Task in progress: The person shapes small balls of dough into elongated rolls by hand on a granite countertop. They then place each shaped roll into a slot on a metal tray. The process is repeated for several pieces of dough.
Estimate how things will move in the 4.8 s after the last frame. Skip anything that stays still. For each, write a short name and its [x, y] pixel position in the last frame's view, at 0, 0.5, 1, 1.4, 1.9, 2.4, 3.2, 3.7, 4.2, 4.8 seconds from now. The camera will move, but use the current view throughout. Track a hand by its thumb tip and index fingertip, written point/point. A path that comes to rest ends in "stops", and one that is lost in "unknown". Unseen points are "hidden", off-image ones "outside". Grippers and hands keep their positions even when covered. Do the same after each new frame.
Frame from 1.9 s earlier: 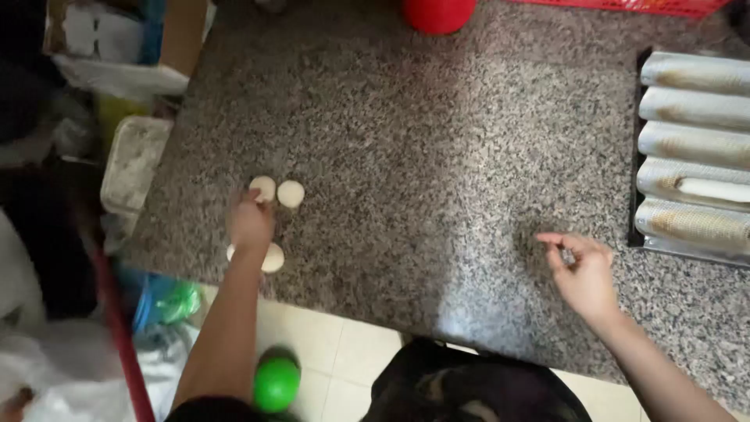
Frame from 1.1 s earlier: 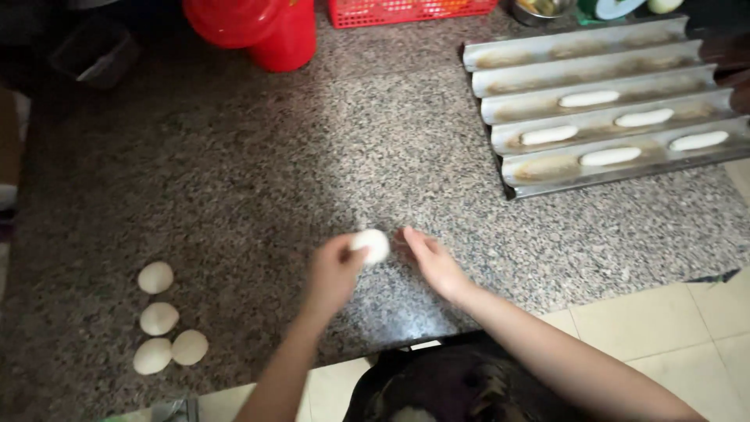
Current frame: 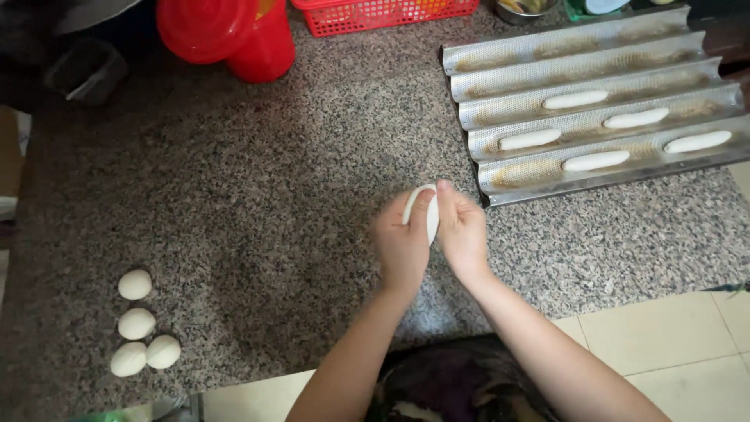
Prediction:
white dough piece: [422, 213] [456, 234] [430, 221] [406, 239] [406, 237] [407, 235] [409, 239] [407, 239] [401, 239] [415, 244]
left hand: [432, 190]/[432, 194] [423, 206]/[433, 218] [398, 250]/[399, 259] [377, 270]/[380, 266] [409, 234]/[403, 224] [417, 249]/[409, 238] [414, 249]/[407, 240] [416, 261]/[412, 242] [413, 258]/[410, 235] [408, 262]/[408, 235]
right hand: [442, 182]/[428, 214] [478, 191]/[468, 216] [433, 212]/[420, 211] [426, 254]/[406, 242] [423, 235]/[406, 216] [432, 243]/[420, 228] [425, 245]/[414, 230] [432, 262]/[416, 242] [427, 257]/[411, 234] [434, 256]/[418, 238]

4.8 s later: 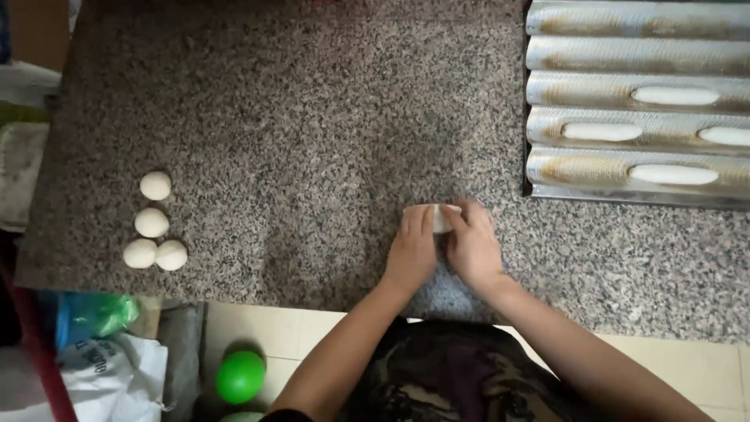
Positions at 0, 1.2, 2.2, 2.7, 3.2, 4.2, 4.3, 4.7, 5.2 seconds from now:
white dough piece: [437, 217] [435, 221] [439, 230] [436, 231] [437, 233] [438, 237] [435, 233] [431, 228] [430, 216]
left hand: [424, 233]/[433, 205] [424, 256]/[428, 231] [428, 270]/[431, 241] [422, 228]/[428, 206] [437, 215]/[411, 179] [454, 287]/[432, 235] [451, 260]/[428, 217] [449, 271]/[426, 207] [443, 242]/[426, 185]
right hand: [453, 234]/[443, 211] [447, 249]/[436, 233] [447, 265]/[438, 245] [438, 234]/[435, 217] [415, 209]/[424, 178] [434, 271]/[431, 246] [439, 260]/[435, 225] [436, 248]/[433, 217] [427, 225]/[425, 184]

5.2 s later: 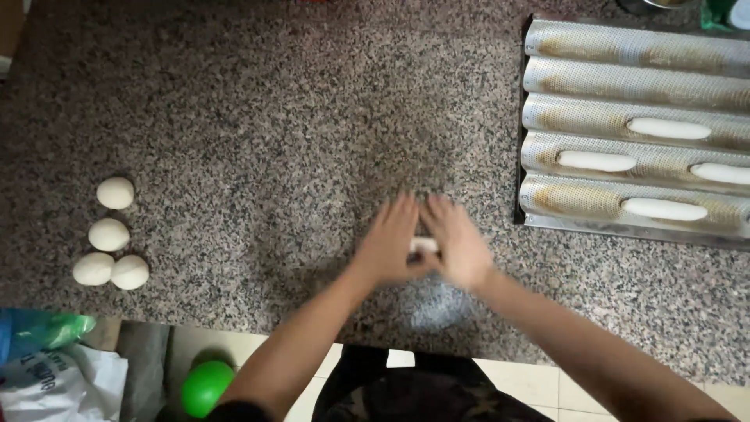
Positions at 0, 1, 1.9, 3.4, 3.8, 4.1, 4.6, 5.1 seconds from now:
white dough piece: [423, 245] [494, 298] outside outside stops
white dough piece: [130, 272] [130, 272] [130, 272] [130, 272] [146, 268] [181, 256] [427, 261] [502, 267]
left hand: [434, 268]/[418, 206] [459, 311]/[468, 297] [745, 153]/[744, 140] [263, 255]/[259, 244] [137, 257]/[117, 293] [213, 255]/[200, 249] [434, 271]/[422, 262] [459, 214]/[454, 221]
right hand: [418, 249]/[418, 206] [512, 308]/[509, 285] outside [620, 216]/[609, 206] [464, 238]/[448, 231] [362, 256]/[352, 247] [437, 212]/[425, 232] [508, 224]/[545, 194]

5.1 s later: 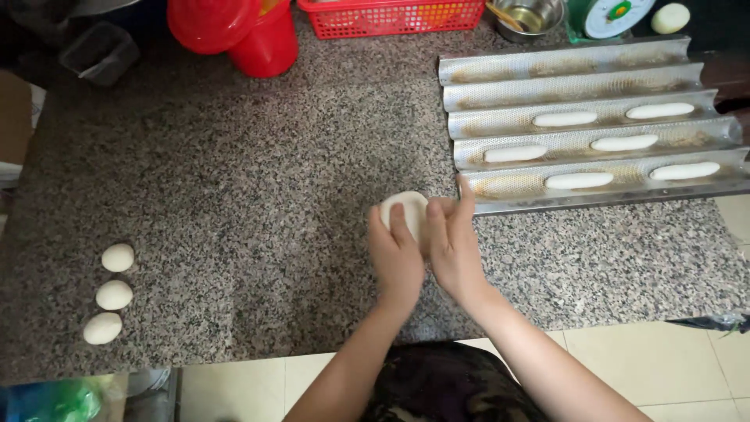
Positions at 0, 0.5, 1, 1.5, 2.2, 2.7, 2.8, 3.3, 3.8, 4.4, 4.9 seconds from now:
white dough piece: [405, 218] [448, 247] [416, 254] [359, 117] [383, 240] [376, 232] [379, 235] [371, 231] [382, 241] stops
left hand: [395, 205]/[397, 215] [440, 218]/[437, 249] [394, 211]/[430, 225] [359, 274]/[366, 271] [375, 236]/[378, 223] [393, 259]/[388, 237] [391, 261]/[385, 240] [389, 256]/[386, 234] [389, 265]/[387, 243] [391, 266]/[389, 245] [393, 271]/[391, 248]
right hand: [433, 204]/[461, 179] [466, 202]/[450, 230] [450, 205]/[414, 227] [413, 156]/[387, 124] [403, 245]/[392, 220] [407, 255]/[396, 240] [409, 253]/[397, 240] [401, 250]/[390, 233] [410, 254]/[395, 243] [415, 268]/[401, 252] [407, 275]/[396, 250]

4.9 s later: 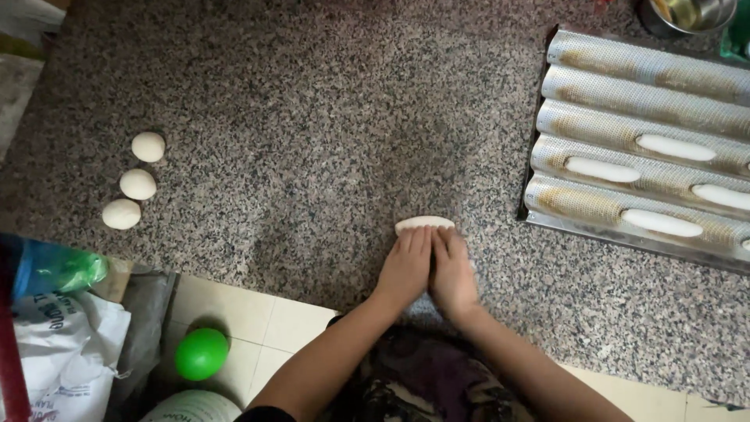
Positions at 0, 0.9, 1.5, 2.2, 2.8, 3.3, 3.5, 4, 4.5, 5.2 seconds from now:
white dough piece: [424, 224] [426, 235] [425, 238] [423, 242] hidden hidden hidden [434, 228] stops
left hand: [424, 253]/[429, 228] [425, 263]/[429, 240] [423, 266]/[427, 243] [420, 276]/[426, 251] [428, 218]/[420, 200] [432, 220]/[417, 178] [436, 218]/[422, 177] [448, 210]/[431, 165] [439, 224]/[429, 179] [446, 205]/[431, 163]
right hand: [434, 261]/[432, 231] [430, 257]/[429, 239] [432, 261]/[432, 244] [430, 276]/[427, 247] [433, 224]/[436, 208] [415, 217]/[421, 185] [425, 212]/[427, 183] [429, 196]/[443, 165] [425, 212]/[435, 180] [434, 192]/[449, 158]

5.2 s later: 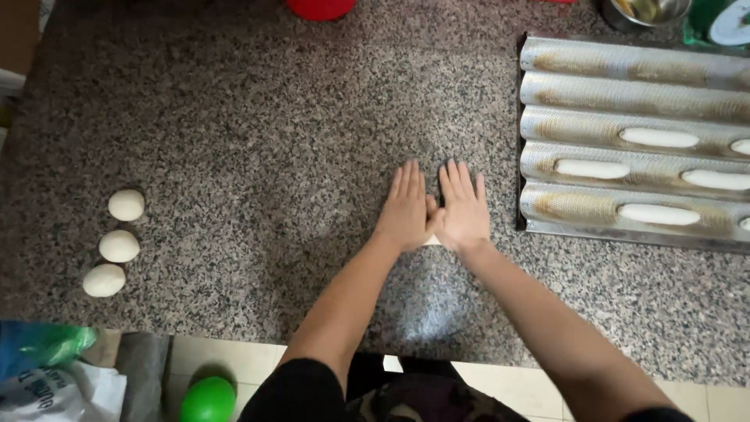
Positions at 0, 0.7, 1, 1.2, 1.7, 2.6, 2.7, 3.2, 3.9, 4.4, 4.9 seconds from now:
white dough piece: [432, 239] [431, 308] [438, 305] [478, 280] [610, 136] [595, 90] stops
white dough piece: [104, 280] [104, 280] [104, 280] [104, 280] [104, 280] [104, 280] [104, 280] [104, 280] [135, 267] [367, 244] [422, 222]
left hand: [443, 219]/[422, 179] [400, 317]/[407, 289] [406, 312]/[413, 294] [448, 299]/[452, 277] [570, 151]/[570, 134] [541, 107]/[540, 93] [526, 107]/[527, 95] [321, 158]/[317, 151] [156, 269]/[146, 267] [382, 247]/[378, 231] [434, 210]/[433, 213]
right hand: [429, 207]/[439, 171] [445, 321]/[449, 301] [453, 321]/[456, 297] [491, 296]/[485, 275] [619, 157]/[609, 133] [622, 103]/[613, 89] [626, 106]/[621, 89] [578, 169]/[575, 158] [389, 236]/[381, 227] [397, 209]/[385, 227] [466, 202]/[446, 222]

